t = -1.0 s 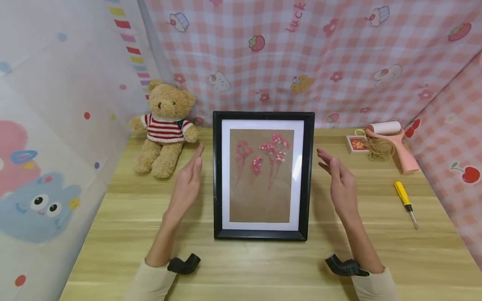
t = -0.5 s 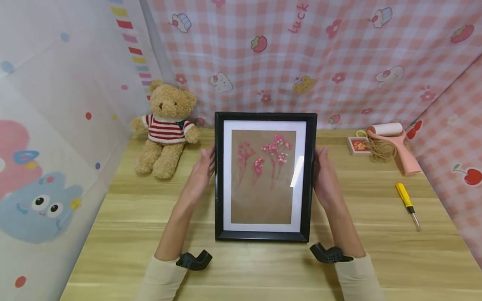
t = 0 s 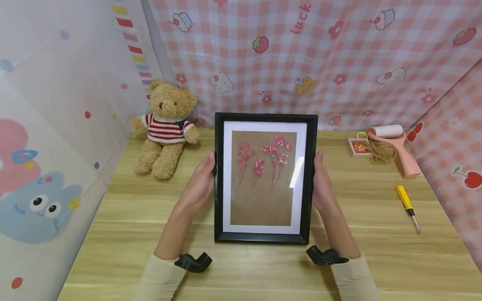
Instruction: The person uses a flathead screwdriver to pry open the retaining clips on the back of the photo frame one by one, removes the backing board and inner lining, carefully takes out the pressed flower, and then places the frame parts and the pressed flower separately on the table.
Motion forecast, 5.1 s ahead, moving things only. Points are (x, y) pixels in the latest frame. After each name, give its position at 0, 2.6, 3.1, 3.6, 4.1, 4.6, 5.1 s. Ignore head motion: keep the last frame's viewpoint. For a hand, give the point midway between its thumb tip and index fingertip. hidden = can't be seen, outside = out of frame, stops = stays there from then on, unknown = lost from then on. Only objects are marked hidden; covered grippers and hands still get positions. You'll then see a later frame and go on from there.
black photo frame: (264, 178) (273, 180) (268, 214) (263, 211) (259, 207) stops
left hand: (217, 151) (206, 160) (213, 170) (212, 174) (211, 174) (212, 174) (215, 172)

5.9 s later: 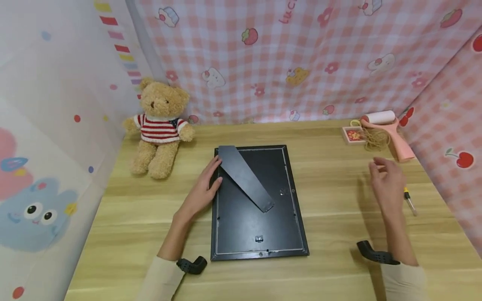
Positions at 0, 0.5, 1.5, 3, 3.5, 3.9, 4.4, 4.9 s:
yellow-handled flathead screwdriver: (407, 196) (403, 190) (337, 159) (250, 174) (242, 174) (238, 174) (230, 173) (234, 172)
left hand: (223, 167) (224, 170) (221, 175) stops
right hand: (362, 162) (397, 193) (326, 162) (244, 173) (238, 173) (234, 173) (225, 175) (228, 174)

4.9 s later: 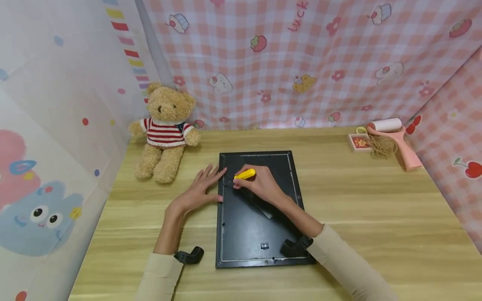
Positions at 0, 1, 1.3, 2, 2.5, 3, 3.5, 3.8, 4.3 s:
yellow-handled flathead screwdriver: (240, 177) (242, 178) (233, 173) (237, 172) (249, 216) (245, 217) (237, 212) (231, 211) (225, 209)
left hand: (226, 182) (226, 181) (226, 181) (225, 181) (221, 193) stops
right hand: (234, 179) (234, 180) (228, 178) (231, 178) (242, 214) (237, 217) (229, 215) (225, 215) (220, 214)

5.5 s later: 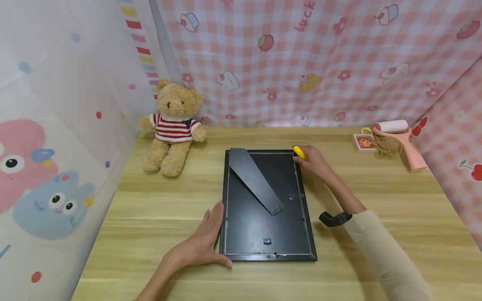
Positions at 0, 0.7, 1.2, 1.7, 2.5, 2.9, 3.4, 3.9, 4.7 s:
black photo frame: (265, 201) (266, 196) (267, 184) (275, 182) (282, 183) stops
yellow-handled flathead screwdriver: (300, 154) (319, 156) (333, 169) (344, 189) (358, 192) (306, 185) (261, 184) (252, 182) (241, 175)
left hand: (227, 229) (220, 209) (207, 190) (219, 171) (229, 174) (231, 182) (230, 182) unknown
right hand: (291, 152) (308, 158) (321, 170) (331, 190) (339, 189) (300, 178) (256, 182) (248, 180) (236, 177)

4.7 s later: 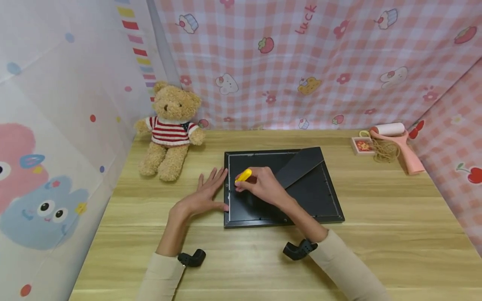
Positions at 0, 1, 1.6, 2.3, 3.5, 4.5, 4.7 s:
yellow-handled flathead screwdriver: (240, 179) (230, 178) (281, 142) (304, 148) (334, 182) (351, 174) (334, 167)
left hand: (229, 186) (229, 186) (229, 187) (229, 197) (230, 177) (241, 175) (243, 179)
right hand: (235, 181) (227, 182) (270, 146) (295, 149) (322, 187) (329, 168) (320, 157)

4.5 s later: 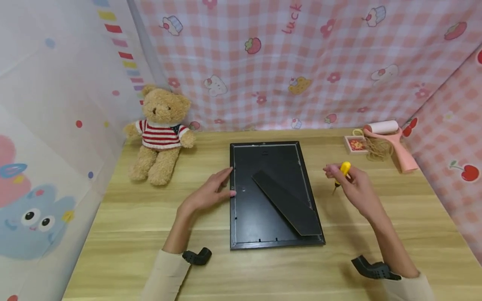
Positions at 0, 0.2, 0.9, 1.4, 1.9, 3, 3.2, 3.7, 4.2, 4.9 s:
yellow-handled flathead screwdriver: (342, 175) (324, 167) (258, 168) (256, 164) (249, 162) (247, 157) (242, 156) (236, 155) (258, 194) (259, 210)
left hand: (233, 176) (235, 181) (234, 179) (234, 179) (234, 179) (233, 179) (233, 178) (233, 178) (231, 190) (232, 190)
right hand: (320, 169) (310, 157) (253, 168) (250, 164) (243, 163) (240, 161) (236, 161) (233, 162) (249, 194) (252, 209)

